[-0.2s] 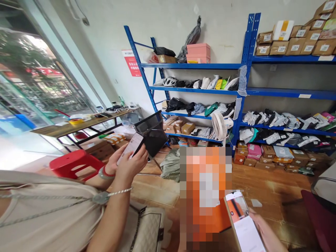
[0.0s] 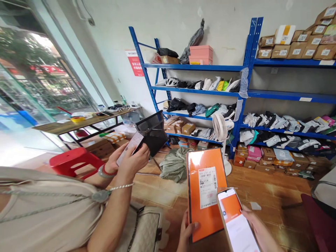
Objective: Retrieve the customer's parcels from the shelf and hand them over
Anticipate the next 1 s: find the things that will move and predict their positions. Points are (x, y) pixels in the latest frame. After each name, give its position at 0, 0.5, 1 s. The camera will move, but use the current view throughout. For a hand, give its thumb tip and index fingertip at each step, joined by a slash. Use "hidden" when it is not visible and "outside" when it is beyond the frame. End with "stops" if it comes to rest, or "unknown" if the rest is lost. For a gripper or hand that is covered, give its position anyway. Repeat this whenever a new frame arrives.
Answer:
orange box labelled 1013: (208, 192) (203, 183) hidden
smartphone: (237, 223) (215, 215) (212, 219)
right hand: (240, 209)/(228, 204) (217, 199)/(209, 191) (213, 201)/(206, 197)

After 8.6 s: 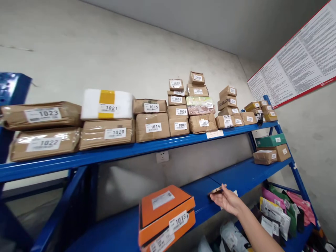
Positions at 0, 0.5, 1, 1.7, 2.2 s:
right hand: (219, 182)/(212, 192) (218, 196)/(220, 205) (228, 173)/(230, 177) (197, 134)/(201, 128) (170, 115)/(183, 107)

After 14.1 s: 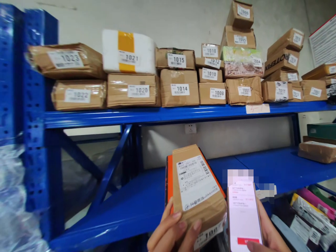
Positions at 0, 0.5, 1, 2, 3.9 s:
smartphone: (244, 216) (243, 217) (242, 218) (253, 225) (247, 182)
small cardboard box labelled 1007: hidden hidden (197, 182) (200, 163) (194, 165)

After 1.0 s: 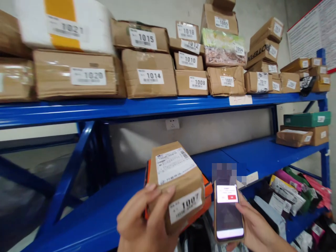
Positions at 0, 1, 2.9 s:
smartphone: (228, 209) (239, 212) (233, 173)
small cardboard box labelled 1007: (176, 183) (181, 161) (174, 164)
left hand: (175, 200)/(172, 190) (233, 215)/(231, 213) (199, 196)/(204, 190)
right hand: (233, 206)/(226, 189) (252, 203)/(238, 193) (252, 173)/(248, 170)

